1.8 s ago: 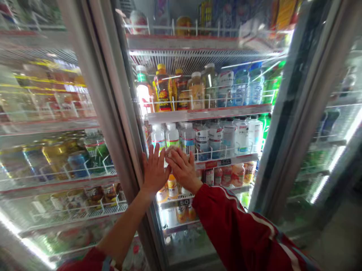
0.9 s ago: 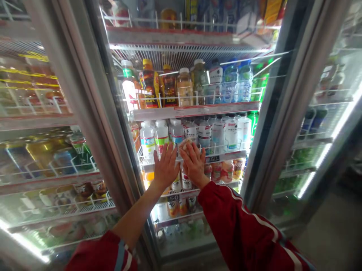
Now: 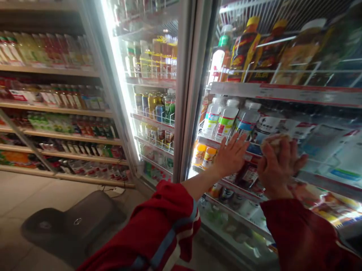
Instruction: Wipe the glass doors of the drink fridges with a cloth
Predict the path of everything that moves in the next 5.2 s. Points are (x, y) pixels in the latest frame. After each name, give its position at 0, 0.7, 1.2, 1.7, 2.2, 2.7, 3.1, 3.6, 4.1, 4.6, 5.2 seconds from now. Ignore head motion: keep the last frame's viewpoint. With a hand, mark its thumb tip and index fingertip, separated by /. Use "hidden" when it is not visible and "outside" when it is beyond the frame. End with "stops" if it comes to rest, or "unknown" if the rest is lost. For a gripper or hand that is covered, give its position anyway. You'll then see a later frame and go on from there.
crumpled off-white cloth: (276, 145) (320, 151) (264, 143) (308, 154) outside outside (354, 177) (288, 156) (255, 149) (229, 145) (215, 142)
left hand: (243, 158)/(249, 144) (241, 160)/(249, 146) (219, 159)/(226, 147) (240, 163)/(248, 149) (263, 169)/(273, 156) (279, 178)/(290, 163) (277, 176)/(287, 161) (245, 167)/(252, 154) (228, 159)/(232, 145) (208, 153)/(210, 139) (199, 153)/(201, 138)
right hand: (262, 156)/(263, 145) (292, 166)/(296, 146) (253, 155)/(252, 143) (285, 163)/(290, 149) outside outside (332, 187)/(345, 172) (278, 168)/(277, 155) (248, 160)/(247, 148) (223, 154)/(223, 144) (210, 150)/(209, 140)

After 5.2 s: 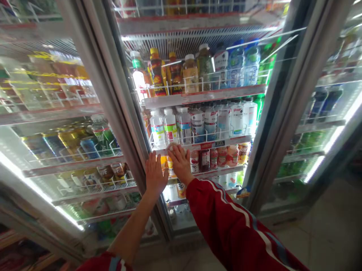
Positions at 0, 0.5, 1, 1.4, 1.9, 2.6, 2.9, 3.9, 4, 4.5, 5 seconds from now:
crumpled off-white cloth: (173, 150) (175, 149) (189, 146) (202, 145) (216, 142) (225, 142) (244, 138) (268, 134) (267, 134) (256, 135) (226, 140)
left hand: (165, 168)/(160, 153) (165, 169)/(163, 155) (167, 170)/(165, 156) (178, 166)/(175, 152) (191, 162)/(189, 149) (209, 160)/(209, 147) (215, 160)/(215, 147) (225, 156)/(226, 143) (225, 156)/(226, 142) (214, 156)/(213, 142) (196, 160)/(194, 148)
right hand: (173, 159)/(168, 151) (174, 159)/(169, 150) (185, 156)/(182, 147) (198, 155)/(196, 146) (214, 151)/(212, 142) (224, 150)/(222, 141) (238, 146)/(239, 137) (261, 141)/(264, 131) (260, 141)/(263, 131) (249, 143)/(253, 133) (224, 149)/(222, 139)

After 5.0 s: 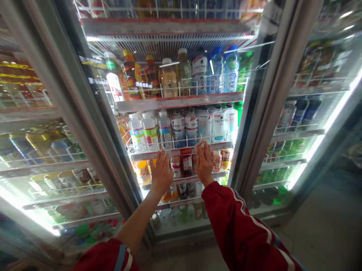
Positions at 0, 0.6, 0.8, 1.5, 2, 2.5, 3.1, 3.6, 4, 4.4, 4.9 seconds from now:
crumpled off-white cloth: (201, 148) (170, 154) (166, 155) (163, 154) (153, 151) (160, 152) (154, 151) (152, 148) (141, 146) (134, 145) (134, 140)
left hand: (170, 167)/(168, 155) (168, 170)/(172, 159) (171, 165)/(174, 156) (167, 162)/(170, 153) (162, 159)/(163, 150) (165, 161)/(169, 152) (162, 159)/(163, 150) (156, 157)/(158, 150) (150, 154)/(149, 146) (144, 152)/(142, 143) (143, 148)/(142, 139)
right hand: (199, 157)/(197, 147) (170, 166)/(169, 152) (173, 166)/(173, 152) (187, 157)/(183, 148) (182, 150)/(176, 143) (194, 136)/(192, 126) (195, 137)/(192, 126) (182, 135)/(177, 125) stops

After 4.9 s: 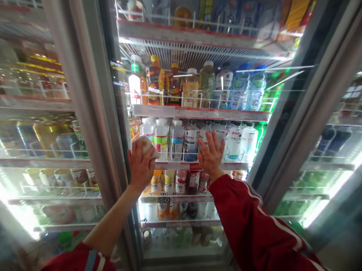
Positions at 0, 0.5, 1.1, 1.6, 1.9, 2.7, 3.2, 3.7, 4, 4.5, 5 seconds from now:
crumpled off-white cloth: (145, 148) (146, 144) (159, 146) (154, 140) (168, 145) (171, 139) (168, 142) (178, 145) (166, 137) (179, 145) (179, 146)
left hand: (153, 158)/(155, 147) (155, 155)/(156, 144) (165, 158)/(170, 150) (162, 152)/(166, 143) (168, 155)/(175, 148) (175, 152)/(180, 144) (171, 154)/(177, 146) (179, 156)/(185, 151) (171, 150)/(176, 143) (178, 155)/(185, 150) (179, 158)/(186, 148)
right hand: (200, 150)/(197, 139) (200, 150)/(197, 139) (200, 150)/(197, 139) (199, 149)/(196, 138) (195, 144)/(190, 133) stops

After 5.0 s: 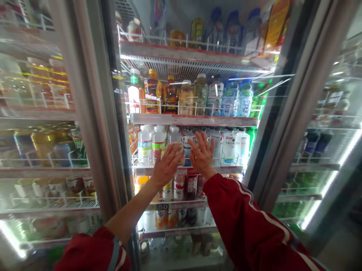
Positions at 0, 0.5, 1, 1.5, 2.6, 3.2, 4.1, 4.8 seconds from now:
crumpled off-white cloth: (176, 151) (165, 142) (179, 148) (176, 148) (185, 153) (190, 155) (219, 151) (216, 151)
left hand: (177, 163)/(183, 153) (170, 153)/(173, 143) (183, 159)/(176, 142) (162, 160)/(162, 146) (167, 158)/(165, 145) (172, 159)/(174, 147) (186, 162)/(190, 152) (204, 161)/(207, 149)
right hand: (192, 150)/(187, 140) (192, 150)/(188, 141) (191, 151)/(187, 141) (167, 162)/(165, 154) (184, 165)/(180, 155) (188, 167)/(182, 159) (213, 161)/(212, 152) (212, 162)/(210, 152)

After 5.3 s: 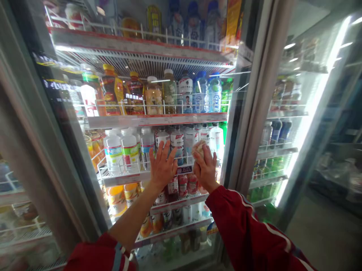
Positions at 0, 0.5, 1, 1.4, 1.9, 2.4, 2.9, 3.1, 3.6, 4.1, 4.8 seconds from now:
crumpled off-white cloth: (200, 151) (226, 144) (220, 139) (221, 134) (196, 135) (188, 134) (166, 140) (178, 132) (171, 135) (164, 135) (140, 142)
left hand: (176, 160)/(178, 148) (183, 155)/(186, 145) (185, 151)/(187, 140) (181, 151)/(183, 140) (171, 150)/(171, 138) (160, 150)/(159, 136) (151, 152)/(149, 139) (141, 155)/(137, 142) (135, 155)/(137, 142) (133, 155)/(135, 143) (125, 159)/(126, 147)
right hand: (198, 161)/(195, 152) (219, 153)/(222, 142) (214, 149)/(216, 138) (213, 143)/(217, 131) (194, 147)/(191, 137) (187, 147)/(184, 135) (167, 153)/(160, 146) (175, 145)/(171, 134) (169, 149)/(164, 137) (164, 149)/(158, 139) (142, 156)/(132, 148)

